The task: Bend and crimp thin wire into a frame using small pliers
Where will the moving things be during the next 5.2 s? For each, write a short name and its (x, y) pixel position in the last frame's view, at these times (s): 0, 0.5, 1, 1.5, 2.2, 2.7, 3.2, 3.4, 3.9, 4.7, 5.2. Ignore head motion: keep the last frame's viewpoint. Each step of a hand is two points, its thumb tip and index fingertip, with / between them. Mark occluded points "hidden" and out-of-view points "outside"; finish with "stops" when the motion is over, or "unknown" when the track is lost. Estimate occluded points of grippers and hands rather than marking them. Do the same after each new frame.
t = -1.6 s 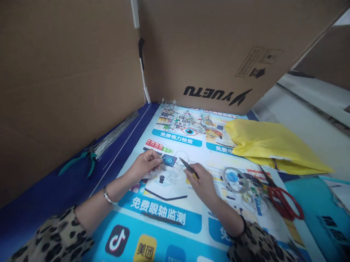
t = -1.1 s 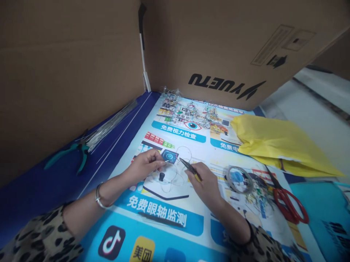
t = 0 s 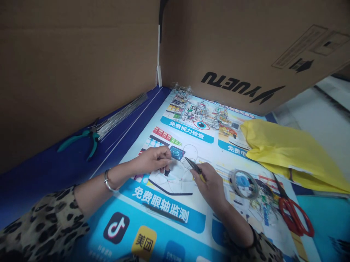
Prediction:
small yellow-handled pliers: (197, 170) (197, 170) (200, 170) (205, 171) (201, 169) (204, 168) (204, 167) (202, 166) (199, 169) (201, 167) (197, 166)
left hand: (172, 162)/(169, 163) (172, 164)/(170, 166) (170, 162)/(171, 164) (171, 164)/(171, 168) (169, 161)/(173, 163) (172, 161)/(171, 162) (174, 160)/(170, 159) (172, 158)/(170, 158) (173, 157)/(167, 156) (170, 162)/(168, 162) (168, 162)/(173, 158)
right hand: (193, 171)/(194, 170) (193, 171)/(192, 170) (196, 171)/(196, 170) (200, 171)/(200, 172) (198, 171)/(199, 169) (202, 170)/(203, 167) (203, 169)/(203, 166) (202, 169)/(203, 167) (200, 172)/(202, 171) (202, 170)/(204, 169) (193, 167)/(193, 166)

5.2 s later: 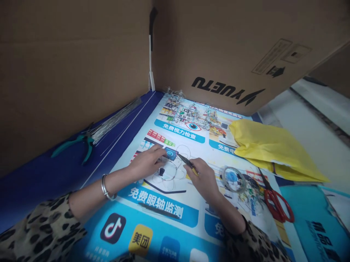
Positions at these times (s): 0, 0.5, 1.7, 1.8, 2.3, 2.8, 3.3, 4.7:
small yellow-handled pliers: (190, 164) (185, 170) (185, 166) (183, 164) (177, 168) stops
thin wire frame: (171, 167) (165, 171) (167, 173) stops
left hand: (162, 163)/(167, 159) (153, 162)/(152, 161) (157, 166)/(153, 164) (157, 170)/(154, 165) (158, 173)/(154, 170) (161, 169)/(156, 169) (165, 169)/(159, 165) (165, 164)/(162, 165)
right hand: (186, 166)/(186, 165) (183, 171)/(183, 169) (182, 167)/(183, 165) (180, 165)/(180, 162) (176, 169)/(177, 168) stops

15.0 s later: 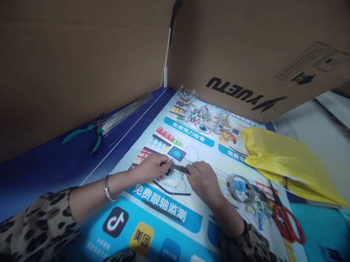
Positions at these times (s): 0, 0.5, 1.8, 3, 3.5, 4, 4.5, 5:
left hand: (170, 168)/(168, 171) (169, 168)/(168, 171) (168, 168)/(168, 171) (169, 168)/(167, 171) (170, 168)/(168, 172) (170, 169)/(168, 171) (168, 167)/(167, 169) (168, 161)/(167, 164)

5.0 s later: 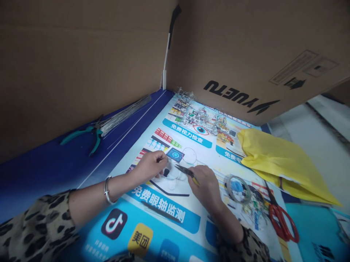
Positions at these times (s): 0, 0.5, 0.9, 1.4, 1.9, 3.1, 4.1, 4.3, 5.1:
small yellow-handled pliers: (189, 173) (188, 175) (188, 174) (188, 174) (192, 172) (191, 172) (190, 170) (190, 171) (178, 183)
left hand: (167, 162)/(166, 165) (164, 165)/(165, 169) (164, 167)/(165, 171) (163, 167)/(164, 171) (164, 166)/(164, 171) (169, 171)/(170, 167) (170, 162)/(171, 156) (177, 162)/(177, 162) (169, 161)/(169, 165)
right hand: (190, 175)/(188, 171) (190, 177)/(190, 175) (189, 177)/(188, 175) (189, 176)/(187, 175) (192, 174)/(190, 171) (191, 174)/(188, 170) (193, 172)/(190, 169) (193, 173)/(190, 169) (177, 185)/(178, 175)

